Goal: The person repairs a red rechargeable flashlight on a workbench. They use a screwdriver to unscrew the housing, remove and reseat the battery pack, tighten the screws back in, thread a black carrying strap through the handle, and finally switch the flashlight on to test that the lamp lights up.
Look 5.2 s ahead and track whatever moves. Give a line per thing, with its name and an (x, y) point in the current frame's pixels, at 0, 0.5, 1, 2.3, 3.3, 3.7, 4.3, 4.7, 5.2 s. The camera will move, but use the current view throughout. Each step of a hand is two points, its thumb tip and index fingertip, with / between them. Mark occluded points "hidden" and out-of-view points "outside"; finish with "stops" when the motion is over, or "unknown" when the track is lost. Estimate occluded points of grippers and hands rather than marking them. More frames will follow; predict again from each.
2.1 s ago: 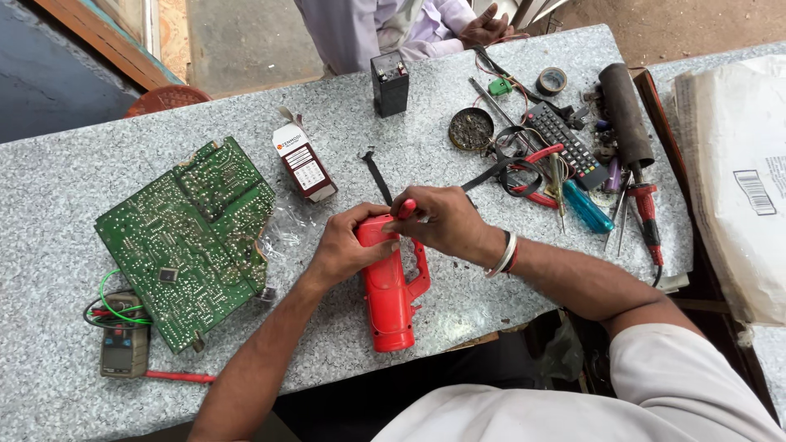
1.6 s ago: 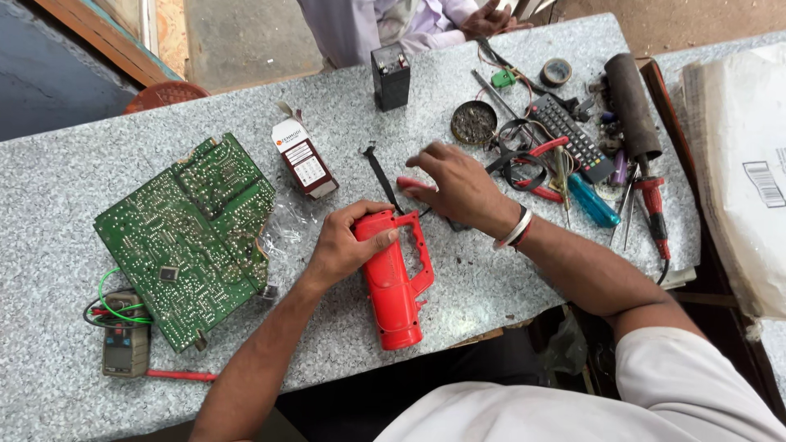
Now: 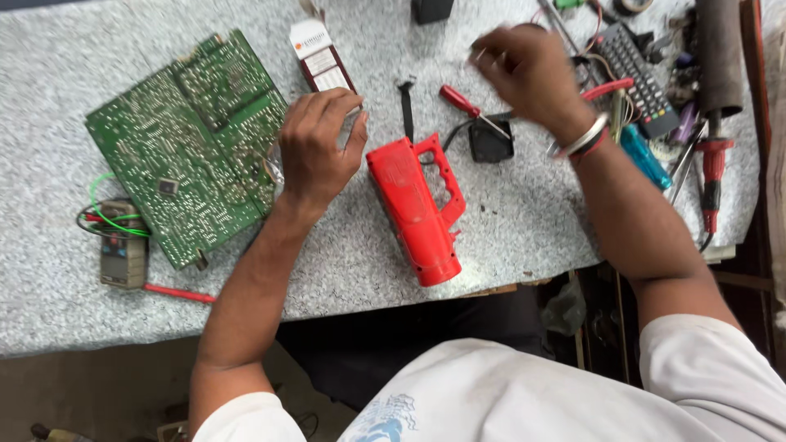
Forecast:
red flashlight: (414, 211) (415, 201) (424, 216) (428, 152) (403, 137) (412, 136) (408, 135) (436, 145) (430, 137)
black square end cap: (491, 140) (491, 140) (494, 128) (489, 100) (407, 156) (418, 152) (421, 157) (452, 146) (429, 129)
left hand: (365, 119)/(358, 102) (413, 169)/(393, 130) (382, 223)/(410, 151) (461, 190)/(414, 130) (458, 197)/(400, 121) (468, 187)/(410, 118) (467, 194)/(407, 118) (484, 173)/(439, 111) (465, 153)/(417, 88)
right hand: (465, 60)/(467, 50) (494, 107)/(494, 83) (495, 159)/(482, 109) (524, 158)/(551, 47) (447, 191)/(458, 139) (428, 212)/(454, 156) (450, 195)/(451, 154) (479, 160)/(473, 116) (481, 123)/(460, 94)

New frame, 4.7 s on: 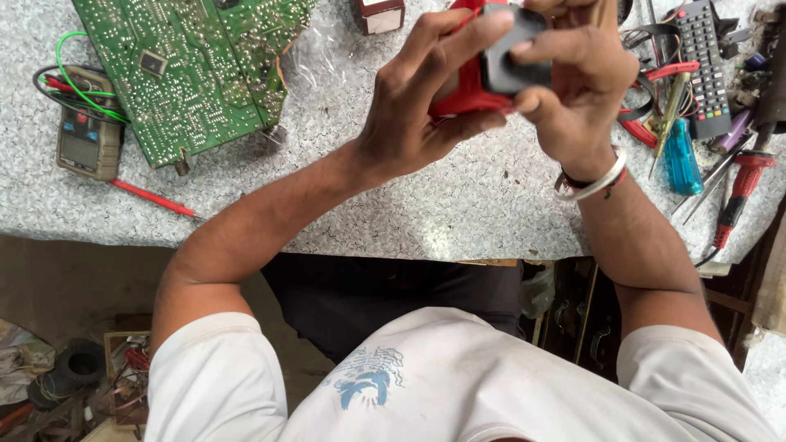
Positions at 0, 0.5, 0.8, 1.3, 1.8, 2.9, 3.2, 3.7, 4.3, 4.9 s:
red flashlight: (467, 74) (463, 63) (456, 57) (435, 72) (424, 39) (404, 23) (409, 29) (406, 25) (409, 13) outside
black square end cap: (513, 52) (500, 26) (493, 28) (468, 24) outside outside outside outside (403, 68) (443, 31)
left hand: (505, 125)/(483, 29) (491, 97)/outside (486, 108)/(462, 9) (459, 82)/(449, 10) (446, 38)/outside (426, 22)/outside (455, 38)/outside (436, 73)/outside (402, 48)/(406, 7) (445, 50)/outside
right hand: (509, 104)/(515, 52) (523, 61)/(507, 19) (506, 71)/(495, 30) (447, 107)/(482, 11) (431, 68)/outside (413, 25)/outside (426, 30)/outside (424, 72)/outside (433, 90)/(435, 2) (466, 4)/outside

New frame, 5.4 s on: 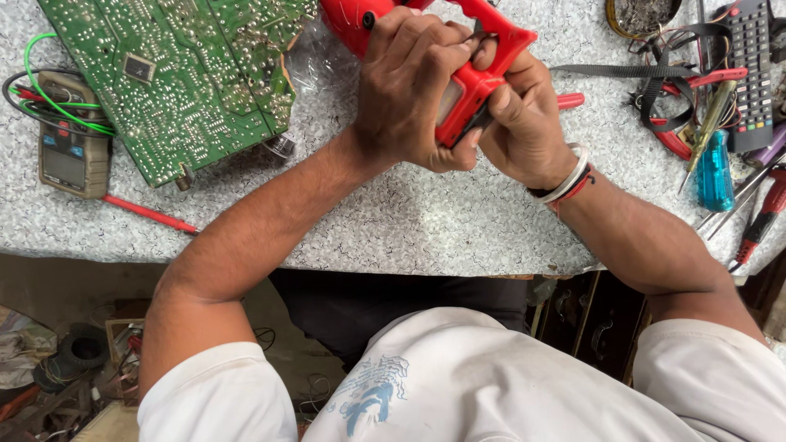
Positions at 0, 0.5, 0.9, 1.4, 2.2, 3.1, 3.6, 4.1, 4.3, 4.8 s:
red flashlight: (442, 68) (505, 51) (448, 74) (460, 111) (473, 121) (461, 175) (471, 184) (456, 124) (431, 120) (424, 162)
black carrying strap: (614, 71) (614, 71) (614, 71) (614, 71) (614, 71) (614, 71) (614, 71) (614, 71) (614, 71) (548, 112)
left hand: (482, 125)/(463, 50) (436, 94)/outside (460, 101)/(436, 42) (484, 100)/(453, 48) (492, 160)/(457, 63) (492, 217)/(478, 147) (456, 210)/(451, 130) (449, 150)/(419, 49) (422, 105)/(374, 12) (398, 80)/(392, 81)
right hand: (509, 95)/(485, 70) (646, 48)/(595, 82) (558, 65)/(531, 48) (510, 80)/(499, 91) (546, 80)/(512, 96) (538, 178)/(520, 151) (530, 190)/(531, 159) (528, 148)/(512, 119) (547, 109)/(560, 62) (574, 115)/(580, 103)

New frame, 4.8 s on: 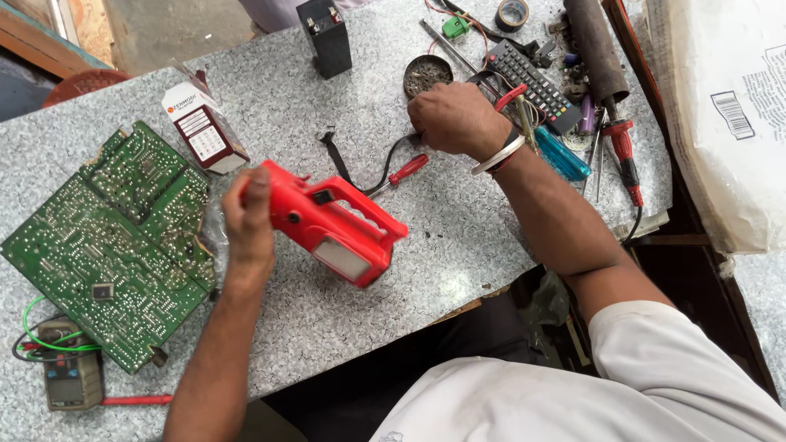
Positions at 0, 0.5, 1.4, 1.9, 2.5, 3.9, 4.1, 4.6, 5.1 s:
red flashlight: (322, 223) (351, 237) (378, 237) (378, 237) (361, 230) (363, 212) stops
black carrying strap: (399, 145) (373, 145) (390, 115) (428, 104) (449, 86) (392, 155) (392, 156) (391, 154) (448, 98)
left hand: (256, 177)/(275, 180) (313, 183)/(295, 171) (313, 150)/(314, 146) (344, 142)/(325, 100) (349, 173)/(326, 138) (330, 158)/(337, 156) (322, 159)/(335, 155) (317, 145)/(321, 139) (314, 146)/(317, 142)
right hand: (422, 137)/(421, 127) (376, 131)/(371, 130) (460, 74)/(468, 65) (352, 182)/(339, 147) (347, 137)/(349, 128) (377, 153)/(373, 154) (378, 152)/(375, 154) (383, 153)/(377, 152) (378, 166)/(377, 156)

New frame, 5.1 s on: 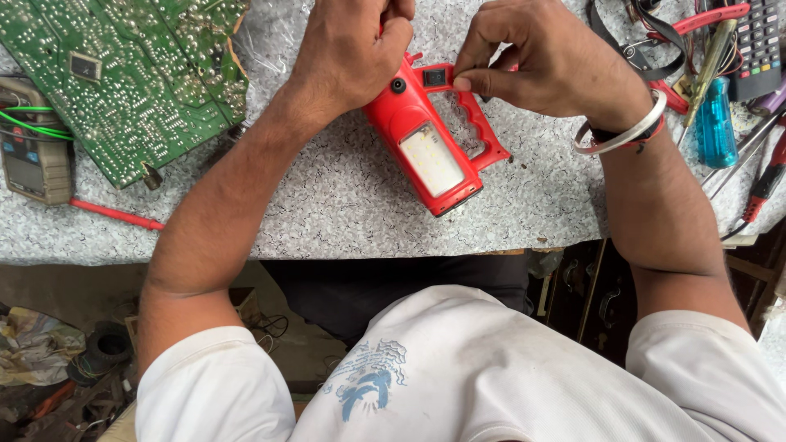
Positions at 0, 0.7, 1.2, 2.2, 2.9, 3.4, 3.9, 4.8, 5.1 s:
red flashlight: (420, 129) (385, 105) outside outside (399, 79) (425, 131) (420, 110) (394, 163) (391, 155)
black carrying strap: (620, 43) (580, 21) (626, 48) (464, 73) (334, 61) (394, 119) (397, 76) (463, 101) (384, 93)
red-handled pliers: (682, 52) (682, 52) (682, 52) (682, 52) (682, 52) (675, 117) (655, 123) (607, 137) (512, 77)
left hand: (390, 17)/(398, 13) (337, 73)/(322, 71) (451, 110)/(434, 50) (460, 45)/outside (358, 79)/(375, 31) (406, 138)/(407, 101) (381, 97)/(380, 65) (379, 132)/(387, 97) (395, 121)/(385, 85)
right hand: (463, 86)/(468, 71) (430, 113)/(424, 82) (451, 42)/outside (473, 35)/(475, 20) unknown

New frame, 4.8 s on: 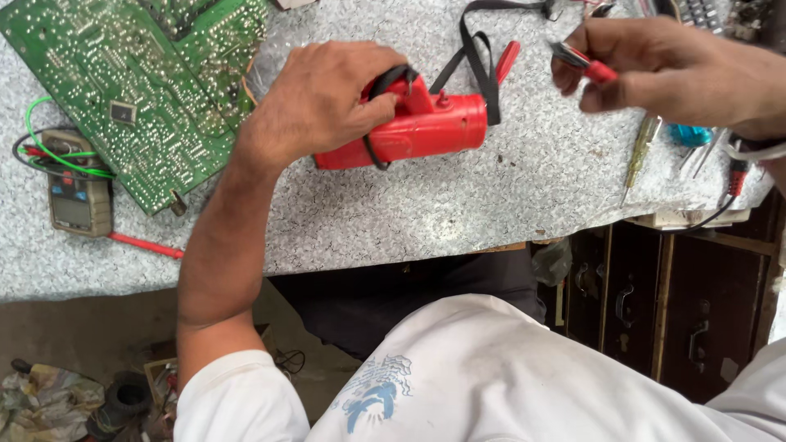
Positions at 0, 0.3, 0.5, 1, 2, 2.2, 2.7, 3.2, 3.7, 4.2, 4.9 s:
red flashlight: (405, 126) (402, 121) (396, 118) (395, 118) (399, 113) (400, 112) (415, 136) (419, 137) (420, 136) (402, 159) (410, 166)
black carrying strap: (461, 61) (391, 65) (379, 63) (378, 62) (386, 59) (387, 55) (409, 76) (430, 61) (439, 57) (422, 72) (427, 80)
red-handled pliers: (589, 66) (499, 41) (459, 57) (461, 55) (450, 49) (444, 49) (460, 68) (473, 63) (463, 75) (442, 99) (449, 105)
left hand: (390, 98)/(395, 68) (403, 89)/(391, 59) (398, 88)/(385, 56) (397, 88)/(383, 59) (403, 81)/(390, 52) (403, 78)/(390, 51) (429, 107)/(401, 79) (435, 105)/(405, 82) (436, 102)/(401, 92) (407, 123)/(388, 110) (416, 135)/(394, 119)
right hand: (575, 101)/(549, 81) (510, 65)/(509, 61) (470, 69)/(467, 55) (468, 74)/(460, 50) (469, 64)/(459, 47) (466, 68)/(459, 42) (469, 88)/(466, 51) (487, 83)/(475, 58) (479, 89)/(477, 60) (464, 109)/(447, 83) (477, 100)/(444, 90)

